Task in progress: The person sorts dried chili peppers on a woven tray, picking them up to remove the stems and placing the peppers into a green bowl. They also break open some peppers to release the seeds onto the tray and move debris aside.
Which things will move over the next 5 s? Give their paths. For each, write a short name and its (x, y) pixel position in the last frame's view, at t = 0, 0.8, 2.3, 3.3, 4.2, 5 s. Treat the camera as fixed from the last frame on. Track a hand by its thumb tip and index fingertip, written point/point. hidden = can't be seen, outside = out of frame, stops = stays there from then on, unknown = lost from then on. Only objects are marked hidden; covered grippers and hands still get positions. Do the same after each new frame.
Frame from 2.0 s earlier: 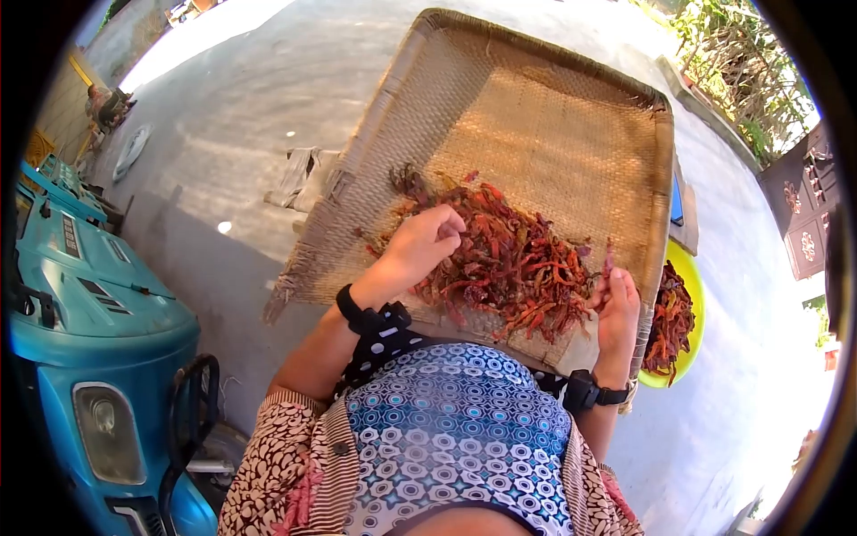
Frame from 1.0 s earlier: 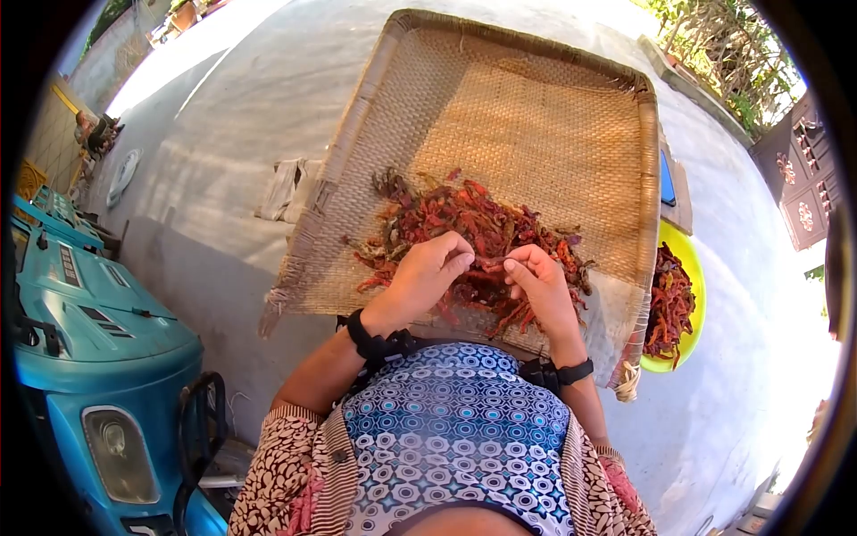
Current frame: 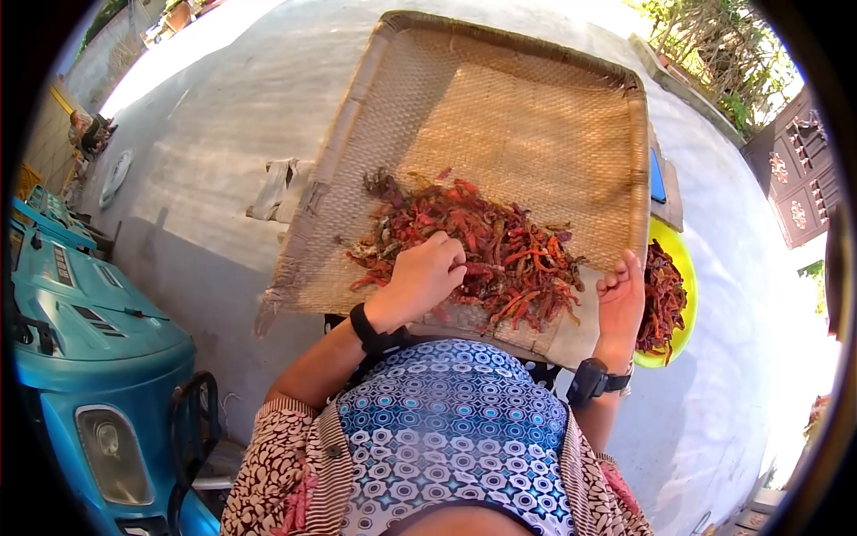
left hand: (463, 272)/(457, 264) (465, 278)/(462, 267) (461, 248)/(462, 240) (485, 327)/(492, 317) (482, 268)/(483, 267) (468, 290)/(470, 280)
right hand: (637, 260)/(625, 253) (656, 272)/(645, 265) (640, 277)/(634, 266) (657, 274)/(650, 263) (522, 301)/(521, 295) (562, 280)/(556, 269)

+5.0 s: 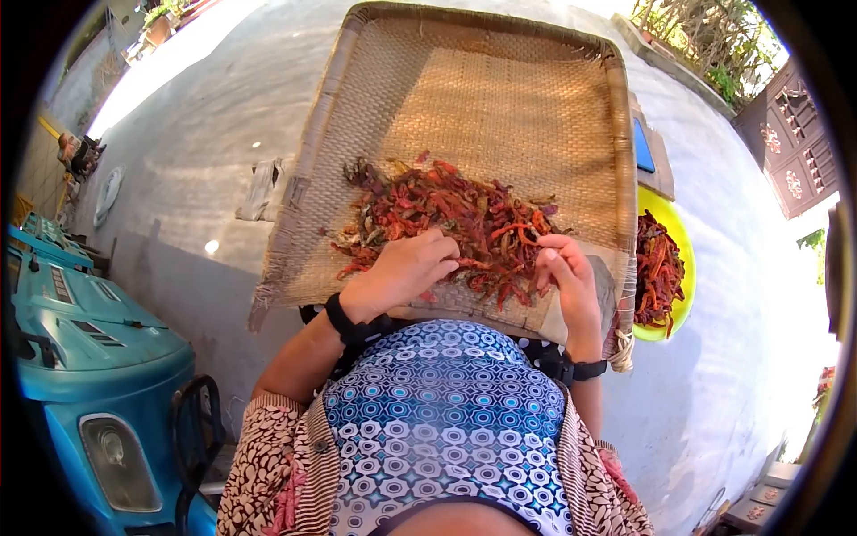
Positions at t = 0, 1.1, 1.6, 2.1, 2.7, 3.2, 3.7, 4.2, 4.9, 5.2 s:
left hand: (451, 269)/(452, 259) (456, 247)/(465, 228) (466, 258)/(467, 251) (415, 313)/(405, 309) (442, 287)/(455, 239) (448, 272)/(445, 248) (459, 259)/(454, 243) (471, 255)/(469, 246) (466, 230)/(464, 221) (471, 229)/(474, 220)
right hand: (547, 252)/(541, 242) (578, 242)/(568, 235) (480, 272)/(476, 272) (625, 247)/(606, 247) (481, 284)/(474, 255) (504, 246)/(499, 229) (497, 255)/(497, 242) (494, 261)/(495, 252) (624, 240)/(612, 226) (530, 236)/(522, 231)

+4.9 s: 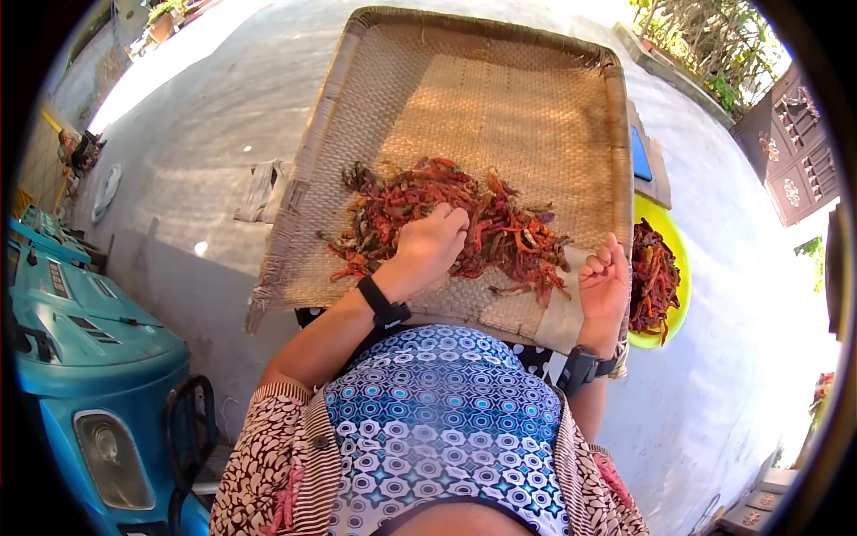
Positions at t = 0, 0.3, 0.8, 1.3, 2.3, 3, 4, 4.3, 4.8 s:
dried red chili pepper: hidden hidden hidden hidden hidden hidden (506, 256) (572, 240) hidden
left hand: (463, 237)/(461, 227) (468, 236)/(471, 226) (466, 228)/(473, 242) (484, 222)/(485, 233) (480, 238)/(482, 230) (479, 242)/(481, 231) (498, 247)/(495, 247) (506, 269)/(503, 259) (501, 284)/(495, 278)
right hand: (619, 248)/(608, 234) (526, 243)/(518, 239) (484, 263)/(479, 252) (497, 274)/(496, 277) (512, 282)/(517, 269) (513, 275)/(519, 265) (506, 262)/(504, 261) (574, 248)/(565, 250) (552, 271)/(547, 267)

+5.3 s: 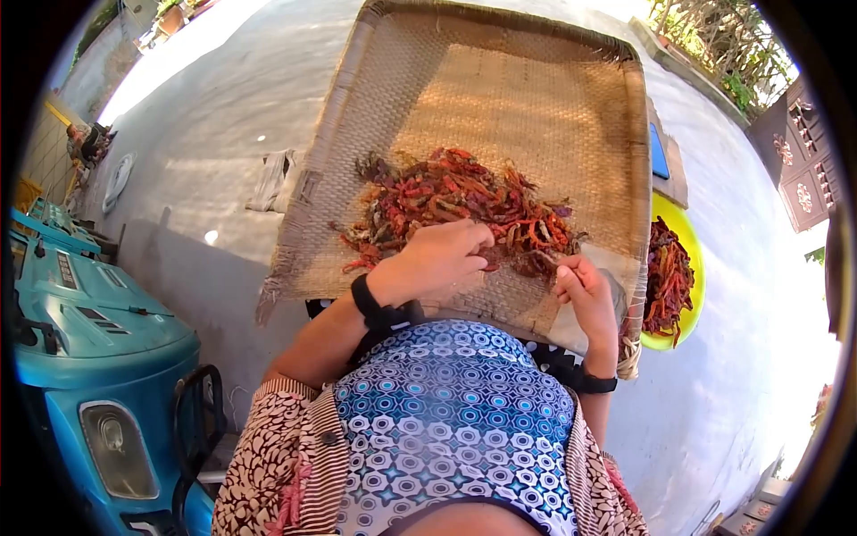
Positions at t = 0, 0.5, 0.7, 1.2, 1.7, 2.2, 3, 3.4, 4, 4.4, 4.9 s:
dark red dried chili pepper: hidden hidden hidden (577, 260) (523, 270) hidden hidden hidden hidden hidden hidden
left hand: (484, 260)/(483, 247) (387, 279)/(378, 274) (397, 260)/(388, 251) (425, 290)/(415, 281) (513, 274)/(507, 263) (495, 277)/(500, 265) (516, 255)/(518, 229) (519, 261)/(512, 254) (515, 257)/(516, 253) (507, 251)/(509, 249) (508, 253)/(508, 251)
right hand: (563, 268)/(558, 269) (609, 283)/(607, 289) (569, 292)/(573, 296) (578, 265)/(588, 261) (513, 280)/(520, 269) (653, 247)/(651, 240) (551, 256)/(553, 246) (544, 266)/(541, 254) (661, 248)/(650, 236) (552, 237)/(557, 224) (570, 232)/(578, 216)

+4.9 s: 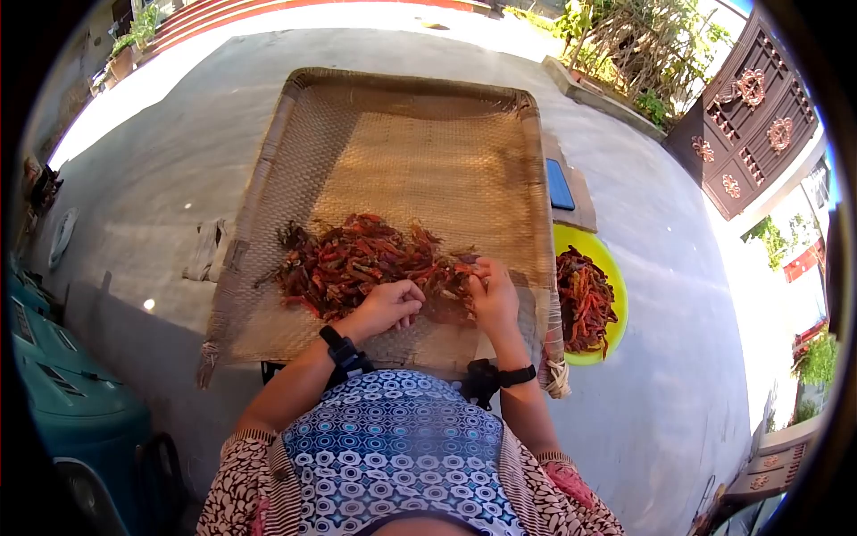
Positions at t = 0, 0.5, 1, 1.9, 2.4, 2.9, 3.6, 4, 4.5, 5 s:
dried red chili pepper: (474, 272) (432, 302) (537, 250) hidden hidden hidden hidden hidden hidden hidden
right hand: (476, 276)/(481, 261) (439, 297)/(438, 294) (546, 256)/(540, 252) (454, 290)/(459, 280) (456, 280)/(450, 279) (458, 290)/(453, 291) (488, 288)/(484, 280) (473, 305)/(476, 300) (459, 306)/(468, 291) (538, 270)/(538, 263)

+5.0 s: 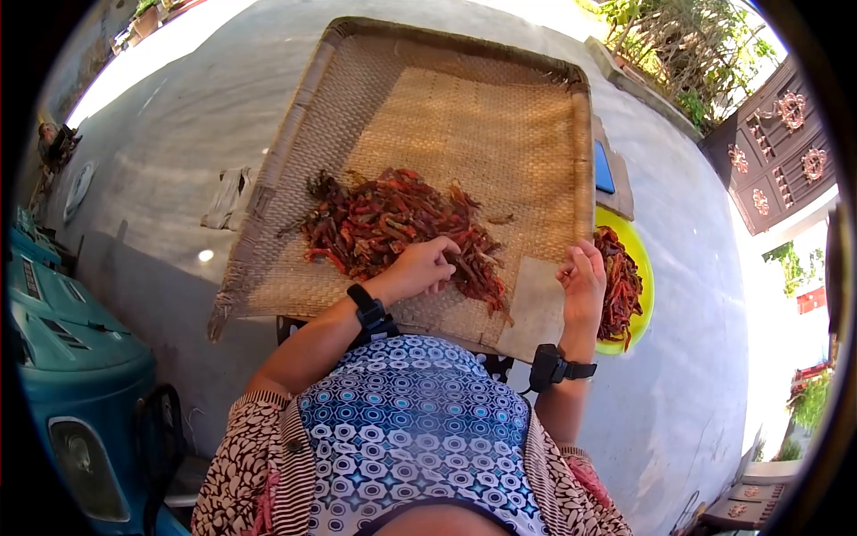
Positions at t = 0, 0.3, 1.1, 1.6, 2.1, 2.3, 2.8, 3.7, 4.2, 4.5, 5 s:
thin dark dried chili pepper: hidden hidden hidden hidden (507, 266) (605, 229) (636, 239) stops
left hand: (452, 268)/(456, 257) (451, 265)/(450, 265) (449, 262)/(453, 259) (454, 268)/(457, 261) (452, 270)/(449, 272) (450, 268)/(448, 271) (450, 270)/(448, 272) (459, 282)/(458, 284) (458, 277)/(460, 277) (456, 278)/(459, 276) (456, 261)/(458, 261)
right hand: (579, 250)/(579, 242) (480, 286)/(486, 272) (516, 284)/(517, 277) (497, 290)/(500, 282) (515, 277)/(517, 272) (604, 246)/(592, 240) (475, 275)/(477, 270) (470, 287)/(472, 280) (519, 270)/(515, 274) (558, 246)/(551, 243) (483, 276)/(488, 269)

